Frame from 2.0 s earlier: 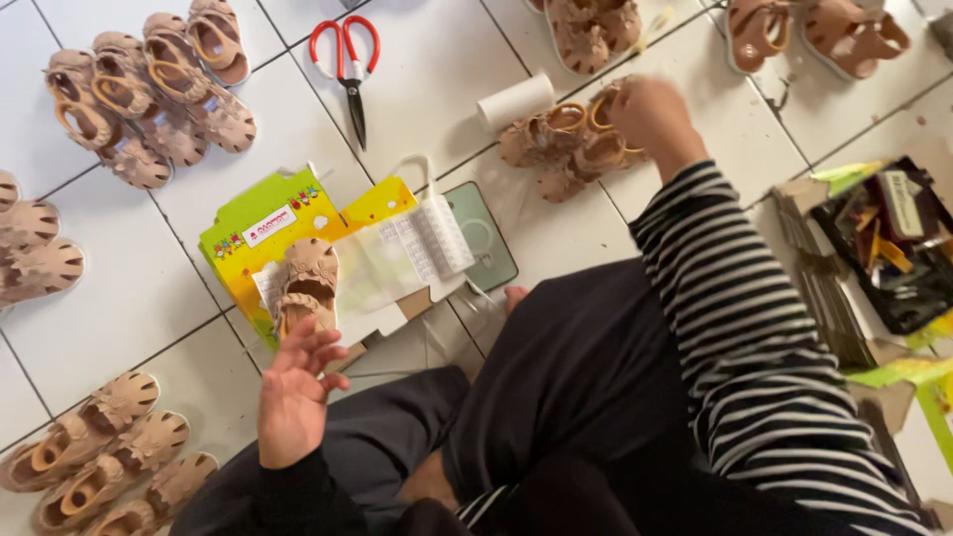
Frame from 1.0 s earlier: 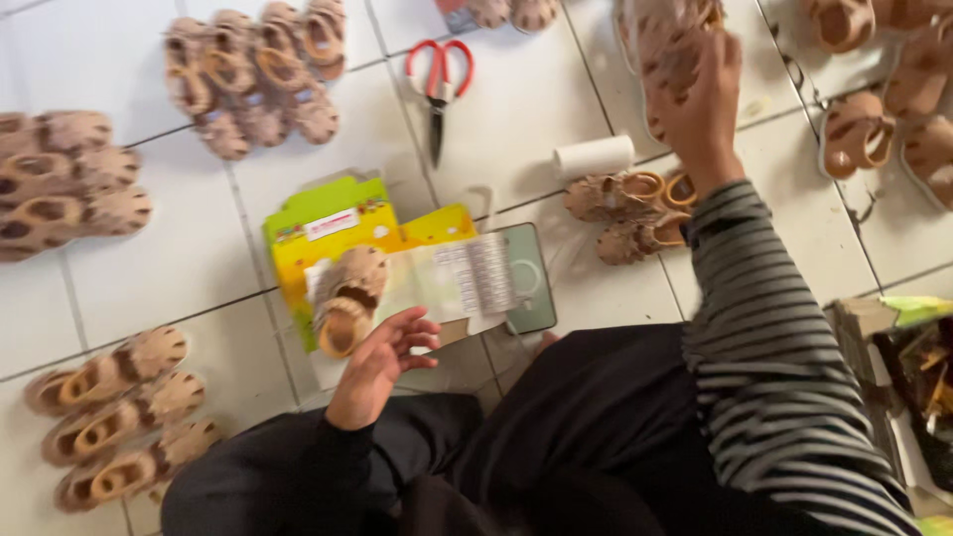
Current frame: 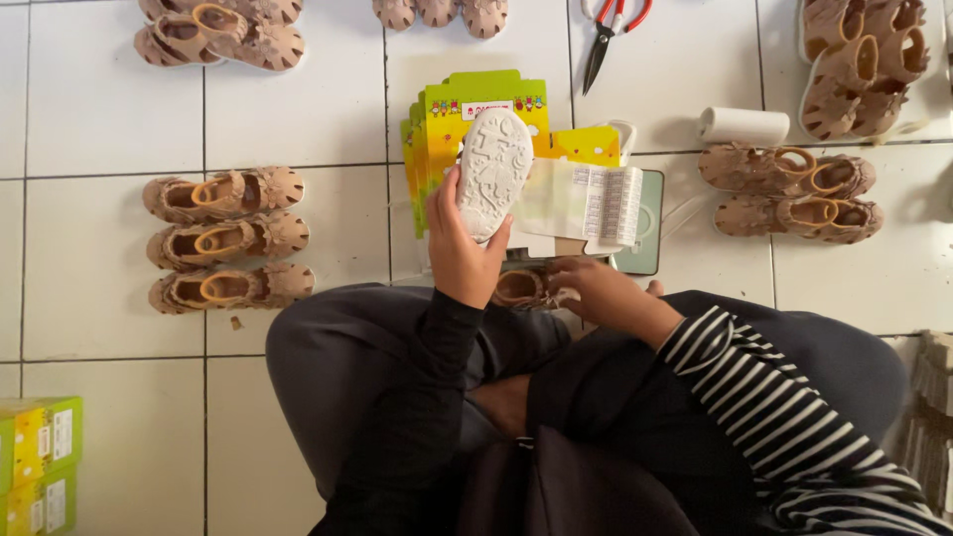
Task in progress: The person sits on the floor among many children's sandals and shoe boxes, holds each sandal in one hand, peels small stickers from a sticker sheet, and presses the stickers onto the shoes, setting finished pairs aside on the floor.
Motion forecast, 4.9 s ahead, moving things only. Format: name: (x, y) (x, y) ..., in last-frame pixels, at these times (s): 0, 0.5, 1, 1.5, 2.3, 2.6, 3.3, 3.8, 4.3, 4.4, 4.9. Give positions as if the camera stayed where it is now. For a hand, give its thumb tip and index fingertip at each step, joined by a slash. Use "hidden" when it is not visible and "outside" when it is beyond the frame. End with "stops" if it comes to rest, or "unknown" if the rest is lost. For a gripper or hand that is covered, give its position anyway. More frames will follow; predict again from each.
tan child's sandal with flowers: (493, 173) (540, 185) (536, 207) (533, 209) (507, 203) (505, 201) (498, 201) (485, 210) (573, 217) (666, 200) (835, 259)
left hand: (507, 219)/(453, 170) (507, 242)/(510, 191) (491, 215)/(534, 209) (485, 214)/(538, 215) (459, 205)/(516, 192) (457, 203)/(512, 189) (444, 208)/(502, 195) (423, 205)/(487, 197) (473, 209)/(534, 224) (490, 216)/(547, 231) (483, 207)/(528, 218)
right hand: (562, 302)/(548, 285) (608, 199)/(609, 184) (576, 182)/(586, 172) (574, 183)/(594, 173) (541, 228)/(526, 212) (531, 228)/(521, 207) (522, 235)/(498, 209) (502, 250)/(482, 218) (559, 243)/(549, 227) (650, 218)/(635, 208) (808, 266)/(825, 275)

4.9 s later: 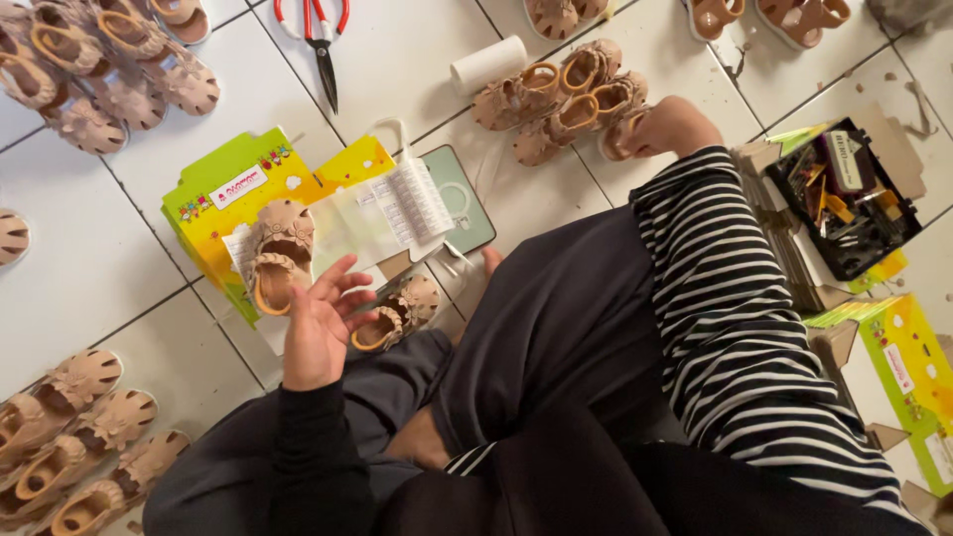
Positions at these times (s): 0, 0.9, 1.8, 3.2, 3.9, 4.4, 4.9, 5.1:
tan child's sandal with flowers: (395, 313) (390, 318) (312, 263) (276, 301) (277, 301) (282, 300) (440, 294) (446, 291)
left hand: (287, 281)/(352, 257) (247, 302)/(306, 259) (393, 296)/(287, 262) (281, 313)/(300, 269) (282, 312)/(303, 264) (296, 308)/(314, 270) (454, 325)/(432, 272) (454, 330)/(435, 276)
right hand: (625, 147)/(643, 146) (412, 326)/(399, 322) (395, 240)/(373, 244) (418, 237)/(427, 226) (419, 234)/(427, 224) (446, 203)/(434, 179) (440, 199)/(425, 174) (436, 201)/(421, 177)

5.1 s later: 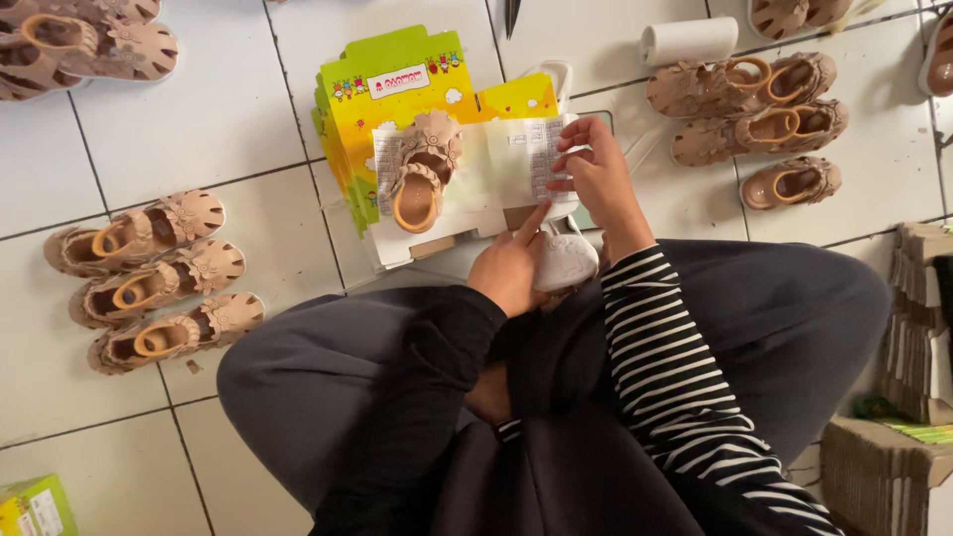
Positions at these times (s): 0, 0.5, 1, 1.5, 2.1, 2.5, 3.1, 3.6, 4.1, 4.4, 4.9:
tan child's sandal with flowers: (563, 262) (564, 264) (563, 262) (564, 263) (565, 263) (560, 261) (454, 215) (458, 187) (452, 183) (454, 185) (454, 217)
left hand: (539, 300)/(541, 240) (537, 302)/(543, 243) (543, 297)/(541, 241) (540, 299)/(542, 241) (542, 296)/(542, 242) (549, 295)/(544, 242) (436, 240)/(466, 212) (487, 237)/(384, 169) (477, 231)/(375, 163) (480, 232)/(376, 164) (382, 208)/(432, 160)
right hand: (569, 166)/(565, 135) (569, 161)/(563, 136) (567, 164)/(558, 138) (572, 165)/(561, 142) (567, 162)/(565, 150) (543, 183)/(553, 170) (546, 176)/(546, 171) (555, 177)/(556, 167) (553, 182)/(558, 180) (550, 188)/(555, 164) (545, 185)/(548, 181)

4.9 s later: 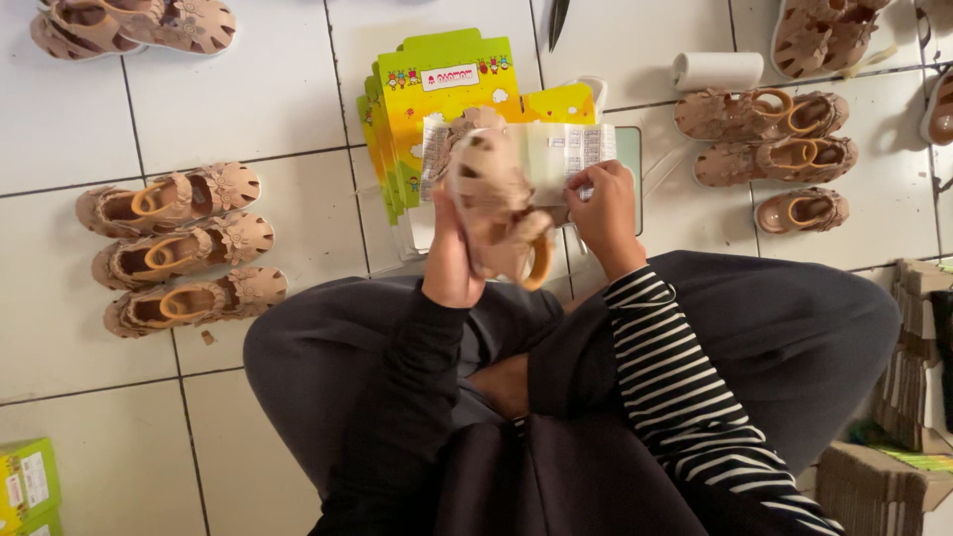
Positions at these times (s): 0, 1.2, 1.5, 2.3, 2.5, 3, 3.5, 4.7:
tan child's sandal with flowers: (496, 205) (503, 220) stops
left hand: (431, 188)/(479, 151) (458, 199)/(516, 181) (457, 196)/(519, 181) (464, 203)/(518, 185) (466, 205)/(523, 185) (464, 206)/(518, 186) (466, 206)/(519, 188) (455, 201)/(521, 188)
right hand: (571, 193)/(574, 189) (551, 239)/(528, 227) (549, 235)/(528, 224) (558, 237)/(536, 221) (555, 238)/(531, 225) (558, 237)/(535, 223) (557, 240)/(537, 224) (553, 234)/(531, 237)

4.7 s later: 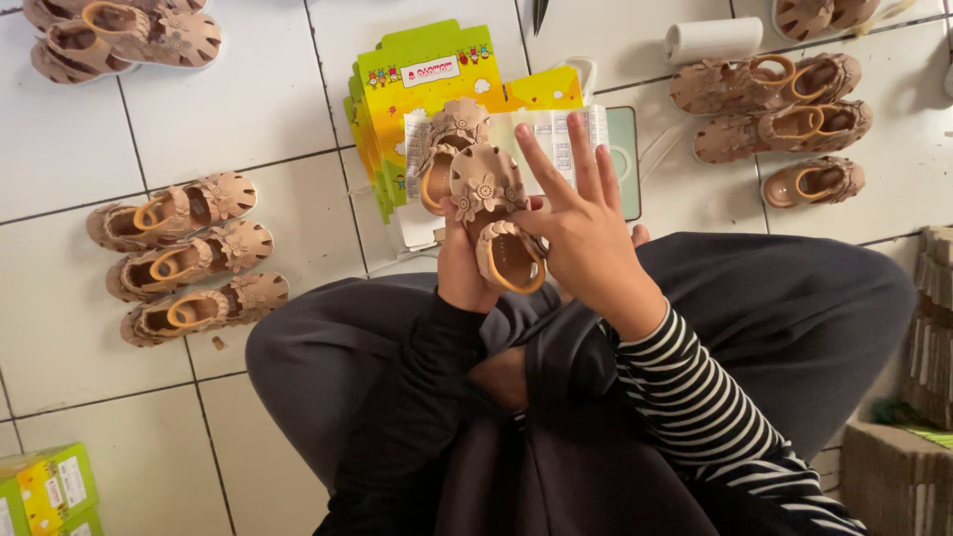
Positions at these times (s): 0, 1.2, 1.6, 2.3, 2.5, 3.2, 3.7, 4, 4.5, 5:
tan child's sandal with flowers: (496, 216) (448, 186) (192, 324) (206, 345) (186, 356) stops
tan child's sandal with flowers: (803, 18) hidden hidden hidden hidden outside outside outside (457, 149) (400, 178)
tan child's sandal with flowers: hidden hidden hidden hidden hidden outside outside outside (572, 187) (509, 275)
left hand: (442, 197)/(509, 179) (388, 208)/(448, 159) (157, 357)/(161, 311) (197, 340)/(159, 359) (134, 357)/(77, 366) (538, 180)/(545, 158) (548, 185)/(557, 169) (550, 182)/(558, 161) (482, 178)/(434, 130) (449, 190)/(333, 160)
right hand: (539, 225)/(518, 229) (497, 265)/(471, 241) (408, 347)/(366, 315) (430, 319)/(393, 302) (446, 291)/(409, 276) (800, 14)/outside outside outside (595, 196)/(596, 187) (531, 266)/(525, 254)

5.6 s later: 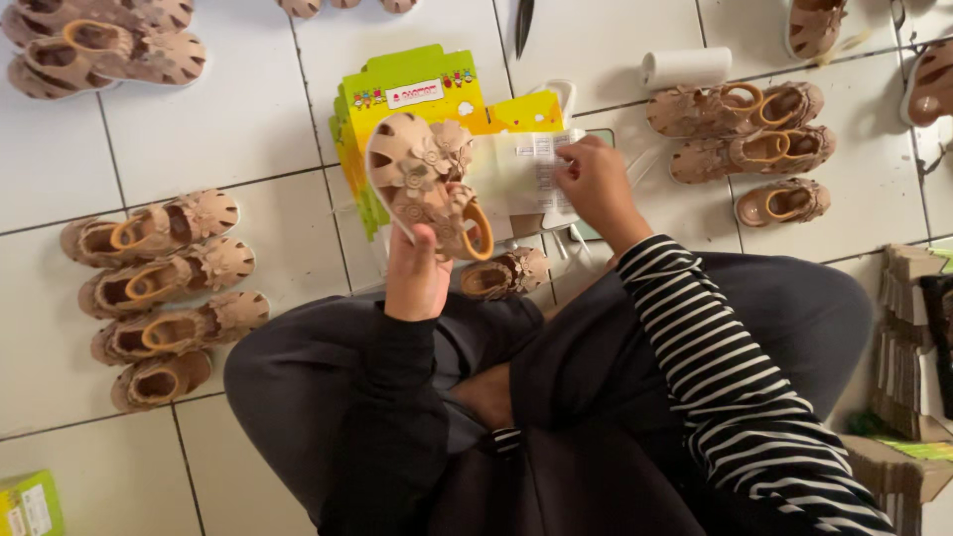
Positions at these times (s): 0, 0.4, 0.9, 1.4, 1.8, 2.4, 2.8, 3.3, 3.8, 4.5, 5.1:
tan child's sandal with flowers: (424, 186) (450, 189) (457, 195) (455, 198) (473, 208) (473, 211) (473, 212) (467, 213) (457, 204) (481, 175) outside
left hand: (416, 233)/(428, 184) (438, 233)/(452, 188) (438, 233)/(462, 196) (408, 221)/(480, 198) (416, 216)/(491, 195) (420, 217)/(484, 194) (419, 219)/(481, 192) (414, 218)/(476, 193) (415, 216)/(480, 214) (397, 174)/(473, 174) (284, 119)/(303, 110)
right hand: (559, 171)/(559, 152) (547, 184)/(553, 170) (544, 178)/(556, 174) (547, 171)/(549, 158) (524, 224)/(497, 212) (503, 229)/(488, 205) (506, 233)/(488, 205) (506, 231)/(484, 211) (504, 242)/(465, 221) (525, 205)/(525, 188) outside

